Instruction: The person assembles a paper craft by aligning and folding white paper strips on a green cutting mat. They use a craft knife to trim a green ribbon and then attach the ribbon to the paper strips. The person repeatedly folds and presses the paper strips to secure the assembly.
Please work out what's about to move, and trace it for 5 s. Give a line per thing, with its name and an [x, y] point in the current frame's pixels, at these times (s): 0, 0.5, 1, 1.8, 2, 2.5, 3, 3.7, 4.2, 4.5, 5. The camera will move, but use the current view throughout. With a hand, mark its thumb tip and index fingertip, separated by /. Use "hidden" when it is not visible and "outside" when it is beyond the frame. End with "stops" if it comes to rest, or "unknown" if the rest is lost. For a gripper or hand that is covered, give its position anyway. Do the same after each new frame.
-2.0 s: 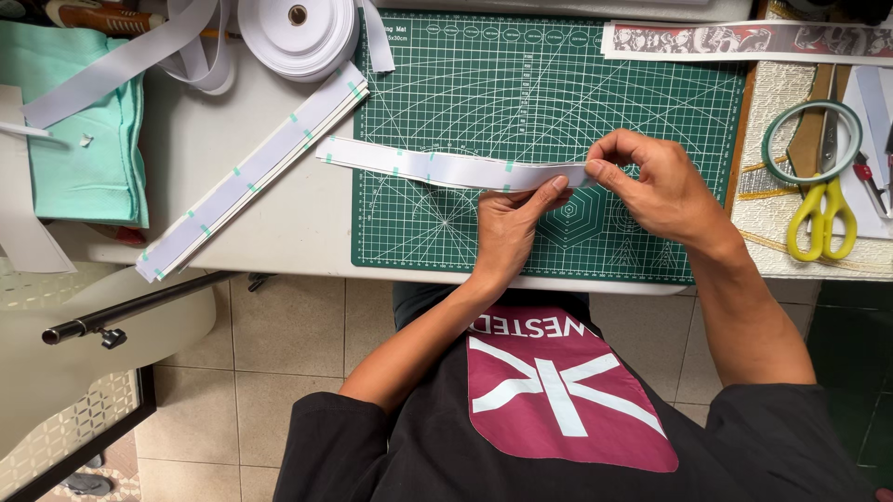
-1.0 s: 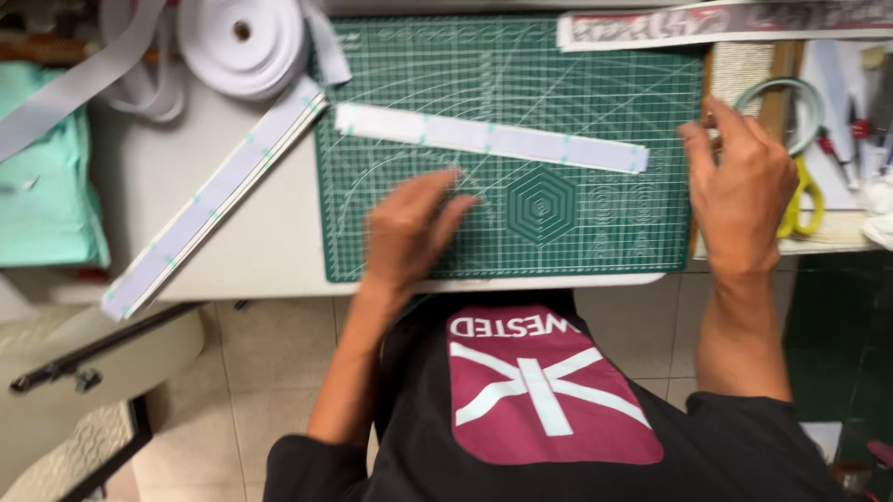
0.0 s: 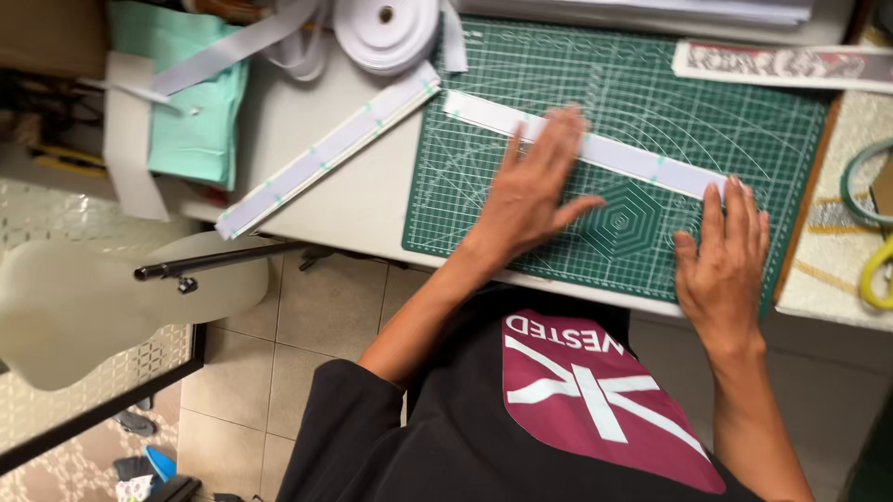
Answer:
left hand: [601, 204]/[575, 117] [533, 169]/[489, 97] [537, 167]/[500, 93] [633, 262]/[661, 168] [626, 268]/[658, 168] [631, 275]/[664, 171] [557, 165]/[529, 86] [497, 145]/[463, 86] [624, 170]/[644, 126] [656, 170]/[679, 109] [659, 175]/[677, 107]
right hand: [675, 229]/[713, 187] [594, 217]/[632, 157] [618, 205]/[679, 155] [689, 230]/[721, 206] [688, 226]/[708, 207] [689, 230]/[720, 195] [689, 219]/[721, 190] [688, 219]/[720, 185] [737, 203]/[753, 170] [734, 206]/[749, 178] [713, 207]/[751, 171]

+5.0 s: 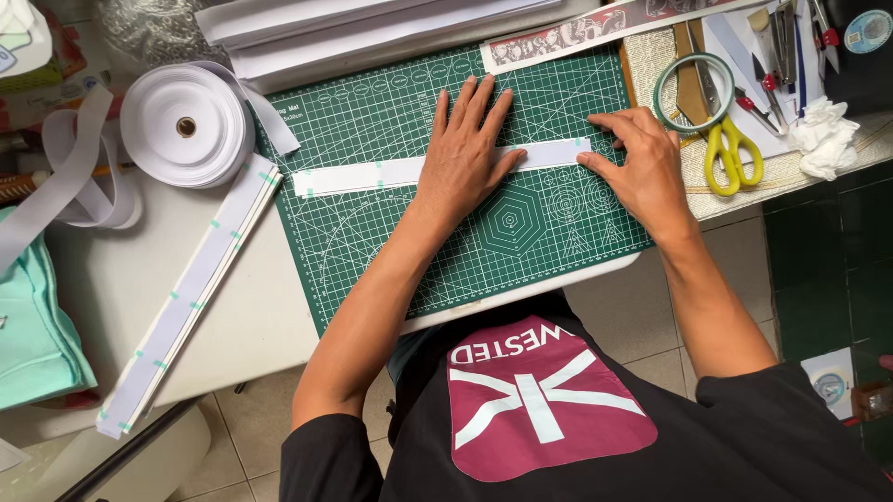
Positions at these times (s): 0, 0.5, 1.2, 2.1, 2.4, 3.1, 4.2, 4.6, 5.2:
white ribbon strip with green tape tabs: [442, 169] [455, 161] [448, 164] [487, 145] [560, 132] [414, 187] [184, 306] stops
left hand: [524, 155]/[509, 93] [523, 131]/[520, 88] [520, 138]/[517, 100] [563, 160]/[552, 112] [552, 158]/[522, 140] [323, 273]/[313, 267] [315, 240]/[298, 233] [443, 25]/[427, 30] [429, 10]/[424, 36]
right hand: [579, 162]/[592, 121] [601, 153]/[602, 131] [597, 160]/[604, 140] [641, 145]/[653, 117] [663, 103]/[681, 65] [565, 69]/[567, 4] [401, 115]/[415, 108] [430, 37]/[451, 63] [449, 48]/[461, 65]

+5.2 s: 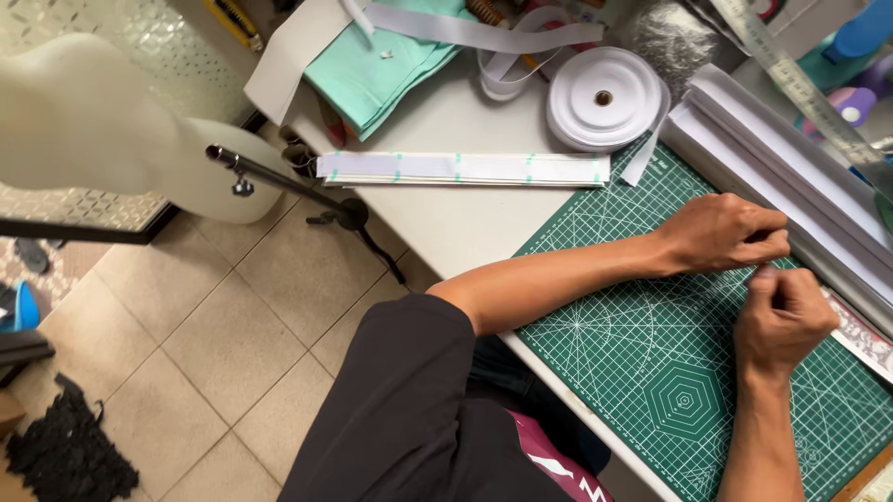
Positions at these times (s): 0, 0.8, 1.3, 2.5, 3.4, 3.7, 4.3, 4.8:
red and gray printed paper strip: [862, 335] [862, 335] [862, 335] outside outside [764, 398] [663, 341] [652, 336]
left hand: [803, 235]/[767, 239] [789, 219]/[755, 229] [795, 219]/[757, 230] [743, 207]/[702, 221] [752, 210]/[703, 226] [752, 184]/[703, 199] [720, 157]/[693, 175] [628, 429]/[662, 365]
right hand: [769, 266]/[756, 282] [715, 274]/[730, 264] [702, 273]/[724, 259] outside [862, 395]/[870, 399] [730, 368]/[738, 368] [732, 448]/[757, 443] [718, 443]/[741, 440]

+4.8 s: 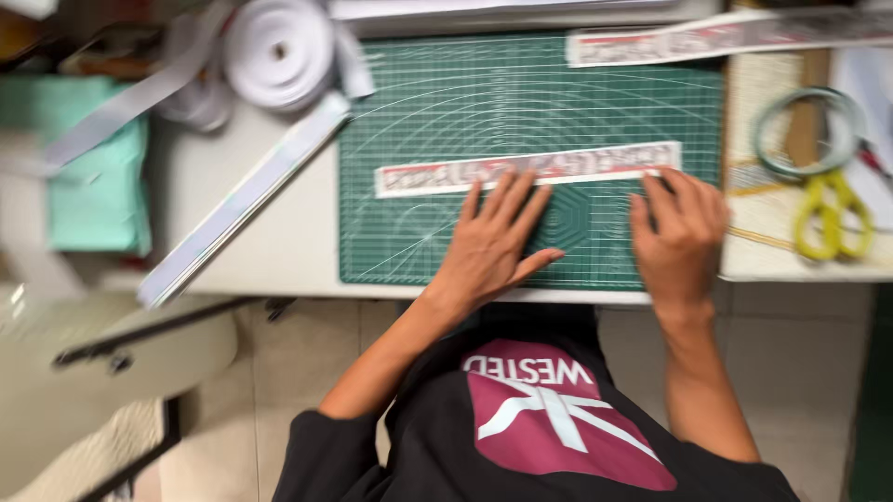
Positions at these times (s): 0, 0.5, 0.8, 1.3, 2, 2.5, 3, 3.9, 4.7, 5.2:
red and gray printed paper strip: [529, 169] [526, 171] [526, 172] [511, 176] [504, 177] [518, 175] [526, 171] [508, 175] [503, 176] [487, 173]
left hand: [560, 255]/[541, 186] [538, 242]/[521, 181] [540, 245]/[519, 180] [527, 247]/[508, 185] [525, 249]/[508, 191] [531, 241]/[510, 184] [542, 244]/[518, 184] [527, 244]/[505, 183] [526, 247]/[504, 187] [510, 244]/[491, 185]
right hand: [636, 199]/[647, 181] [635, 205]/[640, 189] [632, 207]/[635, 191] [621, 210]/[628, 191] [614, 212]/[621, 190] [629, 208]/[635, 192] [635, 204]/[640, 190] [622, 207]/[629, 186] [617, 210]/[623, 187] [616, 210]/[622, 189]

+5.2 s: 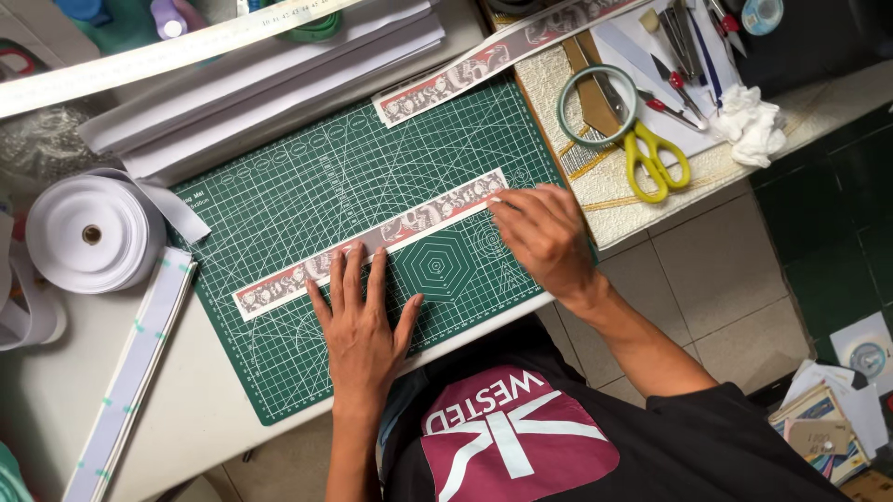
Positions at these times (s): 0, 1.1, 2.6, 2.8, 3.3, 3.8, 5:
green tape roll: [597, 105] [445, 226] [426, 258] [440, 265] [450, 291] [444, 316] [435, 341]
left hand: [423, 296]/[379, 252] [488, 289]/[393, 188] [472, 284]/[410, 215] [483, 302]/[424, 226] [486, 328]/[441, 246] [479, 333]/[436, 249] [456, 353]/[425, 260]
right hand: [497, 222]/[492, 203] [486, 266]/[471, 249] [449, 253]/[460, 241] [454, 248]/[463, 234] [448, 248]/[458, 240] [437, 258]/[444, 248] [689, 122]/[694, 108]

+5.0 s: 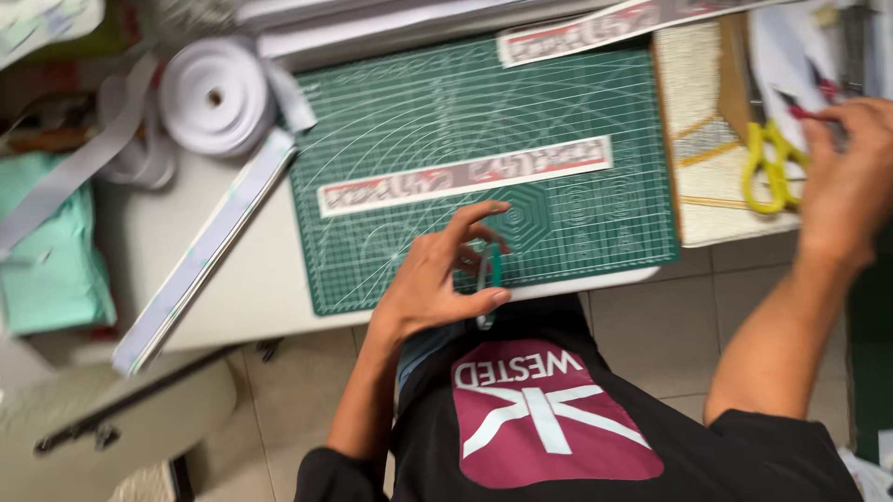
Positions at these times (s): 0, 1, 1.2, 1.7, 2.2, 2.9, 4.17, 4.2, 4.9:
green tape roll: [488, 283] [477, 293] [479, 295] [478, 295] [466, 291] [486, 308] [481, 300] stops
red-handled thread snips: [805, 114] [526, 244] [520, 246] [521, 245] [541, 211] [534, 209] [500, 240] stops
left hand: [506, 299]/[501, 204] [494, 315]/[493, 209] [500, 319]/[499, 210] [496, 319]/[497, 212] [479, 310]/[479, 207] [502, 334]/[506, 226] [498, 321]/[500, 215] stops
right hand: [816, 148]/[828, 134] [556, 221]/[515, 246] [538, 232]/[520, 252] [532, 220]/[521, 252] [562, 167]/[527, 219] [550, 180]/[515, 216] [517, 235]/[517, 254] stops

